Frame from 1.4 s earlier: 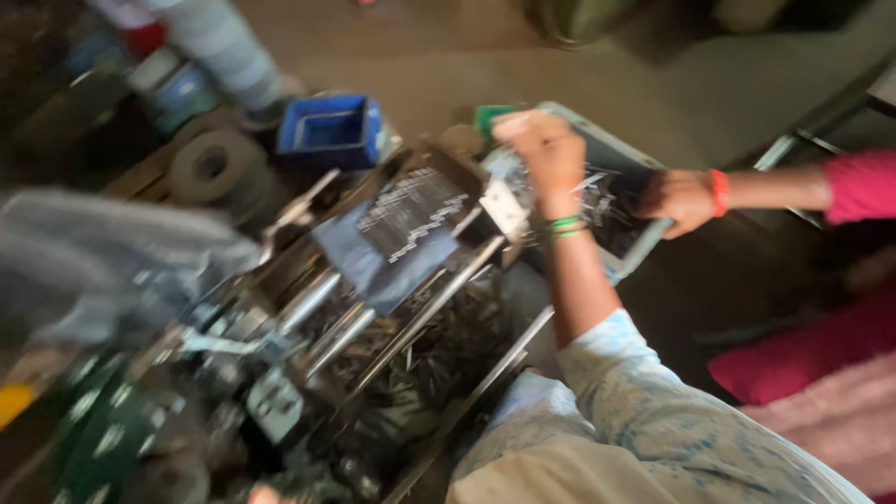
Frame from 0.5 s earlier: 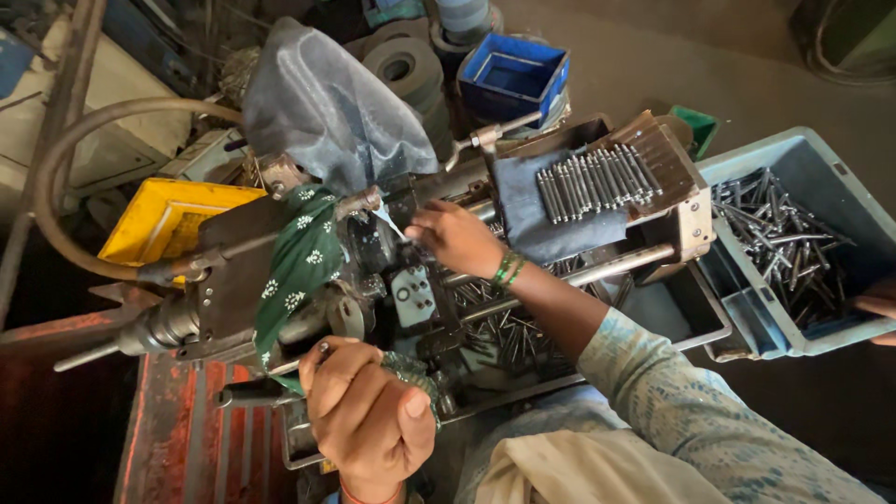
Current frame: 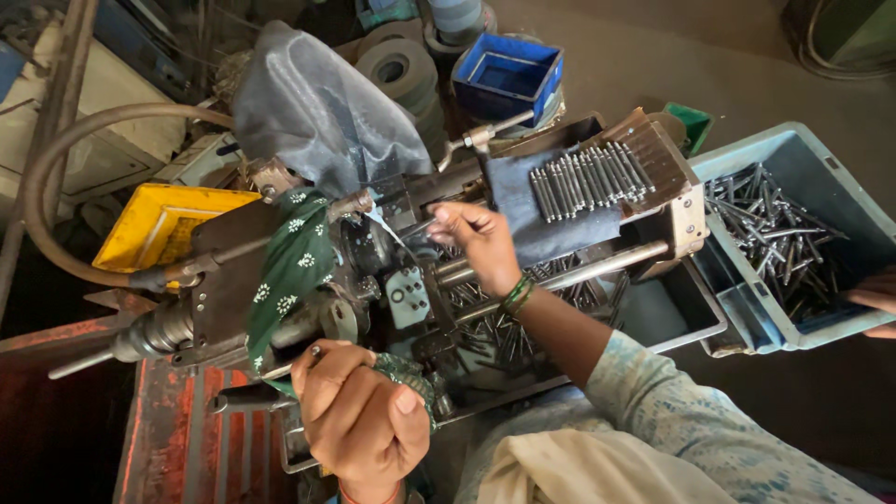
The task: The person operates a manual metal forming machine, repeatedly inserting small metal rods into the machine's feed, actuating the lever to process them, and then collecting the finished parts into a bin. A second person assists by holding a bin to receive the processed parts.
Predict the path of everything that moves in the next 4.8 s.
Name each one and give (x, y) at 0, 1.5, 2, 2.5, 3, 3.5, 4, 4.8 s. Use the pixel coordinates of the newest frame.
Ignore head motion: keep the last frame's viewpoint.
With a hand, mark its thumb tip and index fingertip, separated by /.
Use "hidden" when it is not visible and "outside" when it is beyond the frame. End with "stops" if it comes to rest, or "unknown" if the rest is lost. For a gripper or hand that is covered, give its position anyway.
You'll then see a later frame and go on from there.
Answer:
steel machine lever: (277, 371) hidden hidden hidden (272, 381) (290, 350) (288, 357) (270, 343)
right hand: (444, 213)/(433, 209) (409, 254)/(381, 218) (402, 260)/(374, 222) (425, 244)/(397, 217) (530, 200)/(519, 184) (539, 353)/(506, 337) (524, 330)/(510, 314) (551, 261)/(551, 249)

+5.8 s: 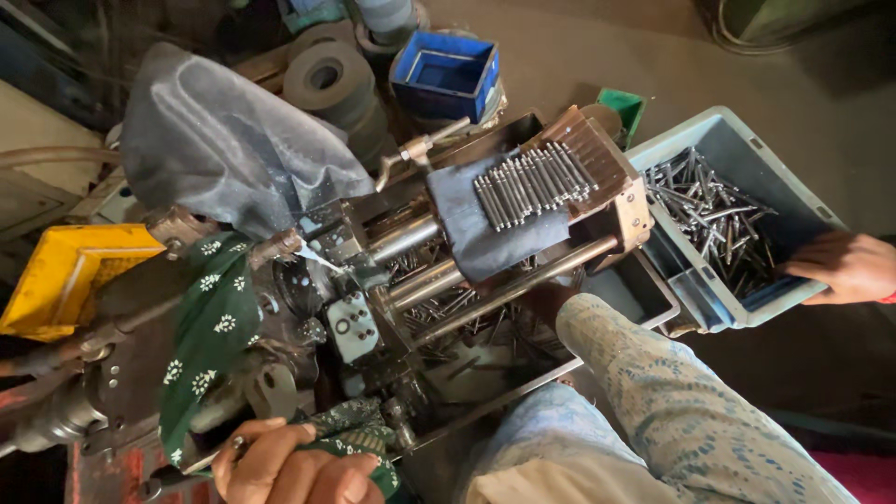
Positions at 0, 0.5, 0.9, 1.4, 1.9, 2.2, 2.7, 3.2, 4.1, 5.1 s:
steel machine lever: (200, 463) (203, 454) (199, 462) (192, 472) hidden hidden hidden (213, 443) (219, 437) (205, 470)
handful of steel rods: hidden hidden hidden hidden (556, 309) (619, 315) (701, 209) hidden hidden hidden
left hand: (355, 450)/(358, 461) (359, 438)/(361, 451) (363, 458)/(337, 453) (346, 451)/(350, 459) (337, 449)/(346, 450) (335, 460)/(335, 423) (339, 432)/(335, 447) (355, 430)/(361, 448) (371, 435)/(376, 452) (370, 437)/(354, 440)
right hand: (521, 297)/(508, 287) (545, 320)/(521, 305) (517, 303)/(502, 285) (503, 266)/(505, 252) (556, 281)/(559, 271) (610, 284)/(603, 280) (682, 184)/(704, 166) (619, 252)/(608, 242) (524, 283)/(526, 271) (481, 305)/(482, 292)

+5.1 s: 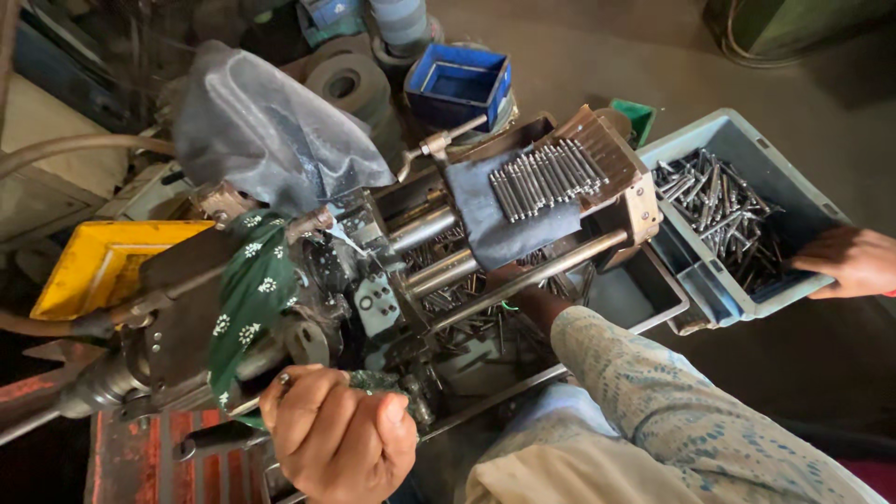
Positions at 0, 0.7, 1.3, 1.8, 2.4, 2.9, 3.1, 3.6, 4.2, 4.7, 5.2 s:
steel machine lever: (245, 407) (244, 407) (194, 434) (211, 426) (216, 427) (220, 428) (217, 432) (212, 433) (222, 418) (230, 417) (238, 409)
handful of steel rods: hidden hidden hidden hidden (582, 302) (743, 203) (705, 196) hidden hidden hidden hidden
left hand: (395, 387)/(377, 395) (396, 390)/(380, 398) (357, 403)/(357, 422) (362, 397)/(362, 407) (343, 401)/(344, 424) (360, 389)/(369, 413) (364, 390)/(370, 410) (364, 385)/(359, 409) (354, 423)/(381, 427) (369, 416)/(386, 424) (378, 404)/(389, 412)
right hand: (490, 298)/(491, 286) (495, 298)/(497, 286) (499, 306)/(501, 294) (490, 308)/(495, 297) (567, 300)/(566, 287) (722, 198)/(726, 185) (694, 188)/(709, 170) (509, 155)/(525, 146) (385, 243)/(393, 238) (410, 229)/(419, 222) (412, 226)/(403, 225)

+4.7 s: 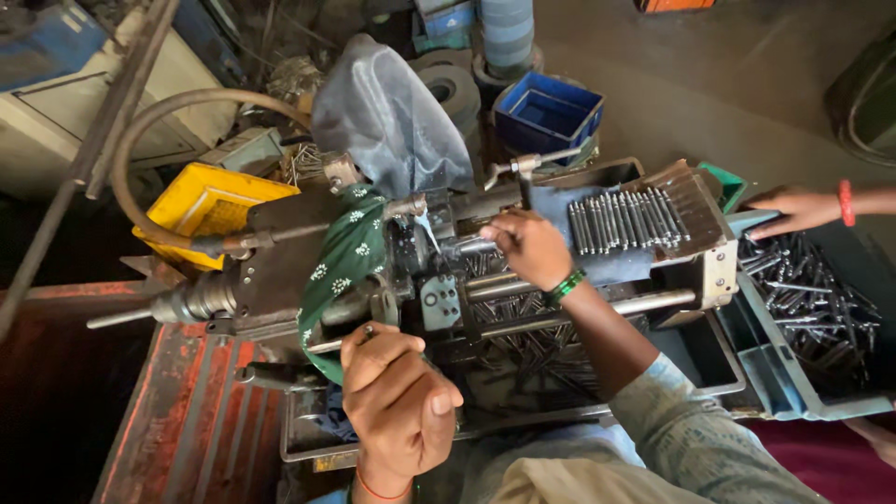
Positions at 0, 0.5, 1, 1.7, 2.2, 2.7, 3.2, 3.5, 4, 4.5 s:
left hand: (446, 377)/(449, 393) (453, 370)/(453, 383) (457, 371)/(455, 375) (446, 306)/(446, 302) (442, 310)/(442, 313) (441, 309)/(443, 316) (443, 311)/(439, 316) (444, 310)/(443, 315) (449, 307)/(442, 308) (448, 306)/(437, 311)
right hand: (480, 230)/(488, 226) (480, 228)/(471, 226) (454, 254)/(434, 227) (445, 277)/(419, 245) (445, 280)/(419, 242) stops

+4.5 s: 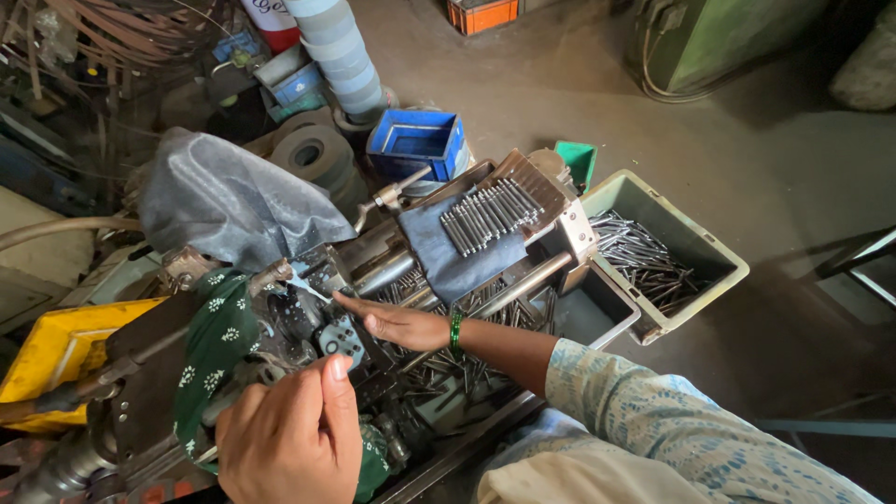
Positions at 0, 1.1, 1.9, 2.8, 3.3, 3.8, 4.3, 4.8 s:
steel machine lever: (206, 456) (212, 458) (235, 397) (266, 380) (274, 373) (272, 368) (267, 389) (266, 413)
left hand: (340, 359)/(337, 367) (343, 359)/(341, 371) (358, 316)/(358, 342) (366, 307)/(368, 329) (360, 309)/(365, 334) (347, 310)/(360, 329) (354, 310)/(360, 333) (364, 309)/(364, 340)
right hand: (370, 324)/(339, 297) (372, 323)/(341, 299) (479, 325)/(463, 325) (506, 356)/(481, 345) (490, 322)/(483, 316) (496, 350)/(478, 345) (497, 349)/(490, 342) (498, 346)/(484, 337)

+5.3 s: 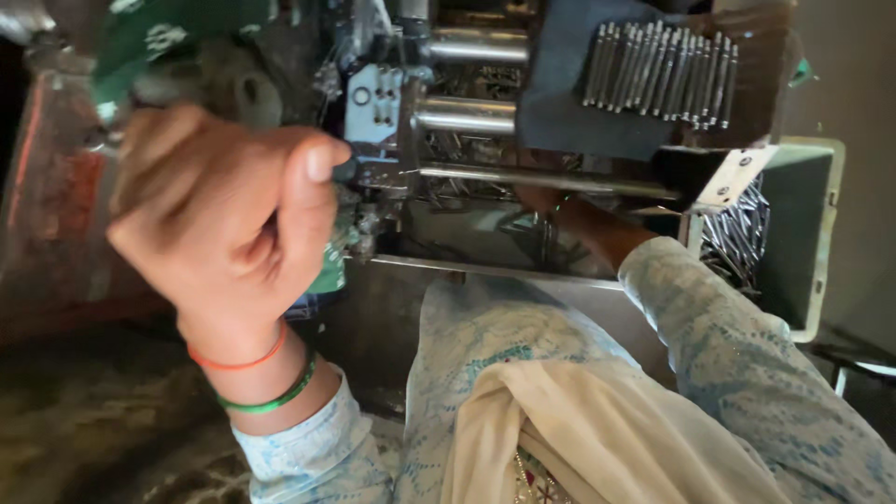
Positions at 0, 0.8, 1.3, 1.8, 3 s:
steel machine lever: (115, 139) (139, 124) (145, 128) (135, 139) hidden
left hand: (315, 131)/(317, 170) (329, 129)/(335, 161) (320, 134)/(334, 167) (321, 131)/(328, 165) (312, 144)/(325, 163)
right hand: (513, 177)/(505, 163) (537, 247)/(514, 230) (532, 242)/(531, 228) (527, 239)/(530, 232) (508, 255)/(504, 248)

